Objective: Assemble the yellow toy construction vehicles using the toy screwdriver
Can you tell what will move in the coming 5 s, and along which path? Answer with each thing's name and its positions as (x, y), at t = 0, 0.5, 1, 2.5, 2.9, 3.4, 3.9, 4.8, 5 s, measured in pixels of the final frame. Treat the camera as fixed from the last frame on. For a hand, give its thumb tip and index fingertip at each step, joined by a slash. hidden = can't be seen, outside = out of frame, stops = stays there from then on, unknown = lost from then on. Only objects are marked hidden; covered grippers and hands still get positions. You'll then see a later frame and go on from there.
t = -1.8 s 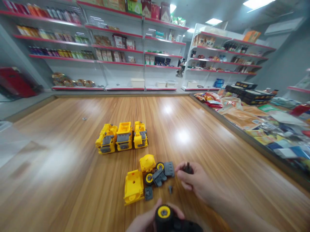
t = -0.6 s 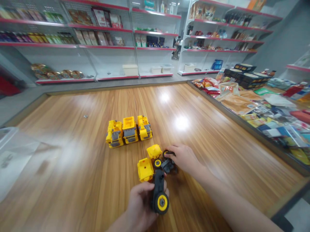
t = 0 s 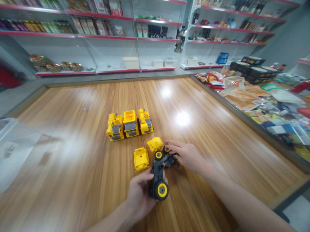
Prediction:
black toy truck chassis: (158, 179) (158, 177) (158, 181) (162, 187) (163, 187) (164, 187) (166, 187) stops
black toy screwdriver: hidden (186, 165) (177, 177) (178, 162) (178, 160) (178, 160) (179, 160) (176, 165) (173, 166)
black and yellow toy wheel: (167, 150) (167, 154) (160, 167) (167, 172) stops
left hand: (154, 175)/(162, 164) (155, 173)/(160, 168) (155, 172)/(160, 173) (162, 170)/(170, 174) (162, 170)/(169, 174) (163, 169)/(170, 172) (165, 171)/(169, 171) (163, 170)/(168, 170) (164, 170)/(168, 169)
right hand: (174, 153)/(165, 147) (173, 162)/(167, 154) (169, 171)/(162, 165) (178, 167)/(183, 160) (177, 164)/(182, 158) (176, 163)/(178, 157) (176, 164)/(178, 158) (181, 170)/(175, 163) (176, 170)/(172, 164)

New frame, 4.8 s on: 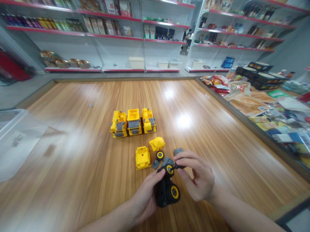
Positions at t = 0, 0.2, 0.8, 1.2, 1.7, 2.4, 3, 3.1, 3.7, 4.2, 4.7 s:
black toy truck chassis: (166, 186) (167, 187) (165, 187) (165, 187) (165, 187) (165, 188) (165, 188) (165, 188) (162, 190) (159, 191) (159, 190)
black toy screwdriver: (178, 166) (175, 167) (181, 164) (179, 163) (177, 162) (177, 160) (177, 161) (177, 160) (175, 163) stops
black and yellow toy wheel: (170, 169) (170, 171) (169, 171) (169, 170) (168, 170) (169, 172) (169, 171) (169, 171) (168, 174) stops
left hand: (164, 170)/(169, 170) (165, 171)/(168, 170) (162, 170)/(168, 173) (163, 170)/(168, 172) (163, 170)/(168, 171) (163, 171)/(169, 171) (163, 170)/(168, 173) (163, 171)/(168, 174) (162, 170)/(167, 177) (161, 169)/(167, 180) (160, 168)/(167, 180)
right hand: (183, 171)/(178, 164) (177, 171)/(174, 164) (184, 168)/(181, 159) (180, 170)/(177, 154) (178, 169)/(175, 154) (180, 166)/(177, 150) (182, 164)/(177, 151) (181, 164)/(178, 153) (184, 164)/(179, 154) (183, 167)/(180, 159) (184, 168)/(179, 160)

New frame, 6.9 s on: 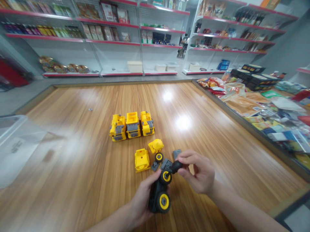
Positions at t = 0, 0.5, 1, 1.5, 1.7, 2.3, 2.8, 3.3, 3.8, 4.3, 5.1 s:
black toy truck chassis: (159, 191) (159, 191) (159, 192) (160, 191) (159, 190) (166, 190) (161, 192) (162, 191) (163, 191) (158, 201) (159, 207)
black toy screwdriver: (174, 168) (175, 167) (175, 170) (174, 169) (175, 169) (177, 170) (177, 171) (177, 170) (177, 170) (185, 155) (178, 165)
black and yellow toy wheel: (166, 177) (166, 176) (167, 177) (166, 176) (167, 174) (168, 174) (167, 175) (167, 175) (167, 175) (170, 187) (172, 191)
chunky gray toy part: (166, 165) (166, 165) (166, 165) (166, 165) (166, 165) (166, 165) (166, 165) (166, 165) (166, 165) (166, 165) (169, 159)
left hand: (160, 170)/(167, 181) (161, 170)/(167, 180) (161, 170)/(167, 180) (160, 170)/(167, 180) (161, 170)/(166, 176) (163, 173)/(168, 172) (162, 172)/(167, 170) (162, 175)/(165, 169) (163, 175)/(166, 169) (162, 174)/(170, 181) (165, 178)/(178, 181)
right hand: (183, 171)/(180, 163) (181, 173)/(182, 163) (180, 174)/(174, 162) (181, 171)/(172, 163) (180, 172)/(174, 166) (180, 173)/(175, 168) (180, 177)/(173, 171) (178, 177)/(173, 170) (178, 176)/(173, 170) (180, 156)/(177, 152) (171, 162)/(165, 156)

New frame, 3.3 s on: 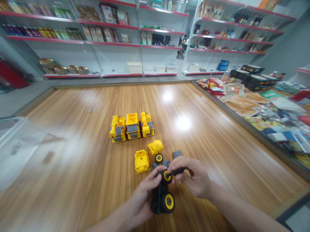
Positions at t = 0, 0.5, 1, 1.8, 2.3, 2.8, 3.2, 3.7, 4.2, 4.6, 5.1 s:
black toy truck chassis: (162, 193) (163, 193) (159, 202) (159, 209) (175, 207) (173, 210) (176, 204) (169, 197) (168, 193) (166, 192) (165, 194)
black toy screwdriver: (177, 171) (177, 171) (185, 156) (178, 166) (174, 171) (173, 171) (172, 169) (172, 169) (179, 165) (182, 170) (183, 174)
black and yellow toy wheel: (167, 177) (167, 177) (170, 188) (172, 192) (169, 185) (167, 189) hidden hidden hidden hidden hidden
black and yellow toy wheel: (159, 158) (159, 158) (159, 158) (159, 158) (159, 160) (159, 160) (161, 163) (164, 166) (165, 162) (166, 169) (167, 173)
chunky gray toy part: (166, 164) (166, 164) (166, 164) (169, 160) (170, 156) (170, 156) (169, 153) stops
left hand: (162, 176)/(165, 170) (163, 176)/(166, 170) (162, 175)/(170, 183) (165, 180)/(178, 183) (161, 193)/(171, 186) (162, 185)/(168, 185) (164, 213)/(174, 183) (168, 200)/(172, 188) (167, 189)/(170, 178) (167, 191)/(171, 173) (165, 192)/(171, 174)
right hand: (178, 178)/(173, 172) (178, 177)/(173, 171) (180, 157)/(177, 153) (171, 163)/(165, 157) (167, 171)/(162, 159) (168, 171)/(162, 159) (168, 170)/(162, 161) (166, 172)/(168, 168) (169, 168)/(168, 163) (172, 175)/(167, 170) (173, 180)/(168, 174)

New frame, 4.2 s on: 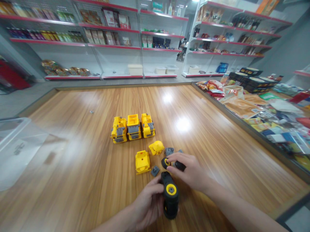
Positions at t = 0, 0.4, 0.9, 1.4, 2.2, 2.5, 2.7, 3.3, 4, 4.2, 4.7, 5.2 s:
black toy truck chassis: (169, 193) (167, 192) (166, 194) (167, 194) (162, 194) (164, 194) (163, 194) (165, 195) stops
black toy screwdriver: (179, 166) (183, 170) (183, 174) (184, 175) (185, 159) (181, 163) (179, 165) (179, 165) (181, 165) (181, 166) (181, 167) (181, 173)
black and yellow toy wheel: (166, 162) (167, 169) (168, 173) (168, 173) (168, 179) (170, 180) (169, 179) (171, 179) (172, 179) (172, 178) (171, 178) (173, 180)
left hand: (168, 189)/(171, 179) (167, 191)/(172, 174) (166, 192)/(172, 175) (163, 189)/(171, 175) (163, 174)/(169, 181) (165, 177)/(170, 179) (165, 177)/(171, 178) (168, 181)/(172, 175) (170, 184)/(173, 178) (170, 183)/(173, 178) (169, 181)/(173, 177) (169, 179)/(174, 178)
right hand: (170, 169)/(168, 163) (173, 175)/(168, 170) (173, 180)/(169, 175) (174, 181)/(171, 178) (185, 157)/(177, 157) (187, 161)/(179, 158) (183, 166)/(177, 161) (178, 169)/(176, 162) (183, 168)/(177, 163) (184, 169)/(177, 164) (186, 169)/(179, 167) (183, 178)/(176, 174)

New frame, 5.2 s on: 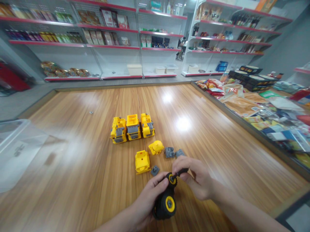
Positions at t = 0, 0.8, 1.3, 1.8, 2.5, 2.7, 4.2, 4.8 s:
black toy screwdriver: (181, 172) (178, 166) (177, 165) (178, 165) stops
left hand: (169, 179)/(174, 178) (170, 185)/(171, 174) stops
right hand: (182, 177)/(175, 173) (184, 168)/(176, 155) (183, 167)/(174, 152) (180, 169)/(173, 155) (180, 173)/(173, 160) (181, 171)/(172, 158) (180, 173)/(173, 159) (179, 174)/(175, 161)

